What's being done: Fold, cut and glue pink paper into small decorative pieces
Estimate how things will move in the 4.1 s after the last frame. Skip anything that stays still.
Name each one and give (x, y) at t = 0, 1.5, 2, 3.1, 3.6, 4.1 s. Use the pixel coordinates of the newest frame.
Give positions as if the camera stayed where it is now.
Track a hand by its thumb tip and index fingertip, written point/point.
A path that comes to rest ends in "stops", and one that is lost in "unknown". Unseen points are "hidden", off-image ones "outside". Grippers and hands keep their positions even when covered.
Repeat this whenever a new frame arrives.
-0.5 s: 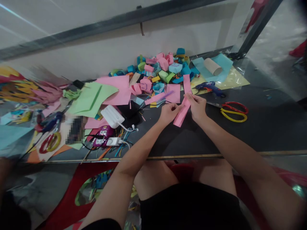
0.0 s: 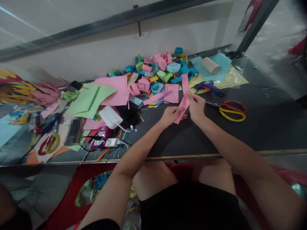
folded pink paper strip: (182, 109) (192, 99) (185, 103) (180, 108) (180, 106) (183, 109)
left hand: (186, 106)/(186, 113) (177, 102)/(174, 111) (182, 107)/(178, 114) (179, 106)/(178, 109) (178, 105)/(178, 107) (180, 108)/(179, 111)
right hand: (185, 91)/(183, 96) (205, 80)/(199, 84) (193, 86)/(190, 91) (184, 91)/(183, 97) (175, 102)/(178, 103) (191, 87)/(192, 91)

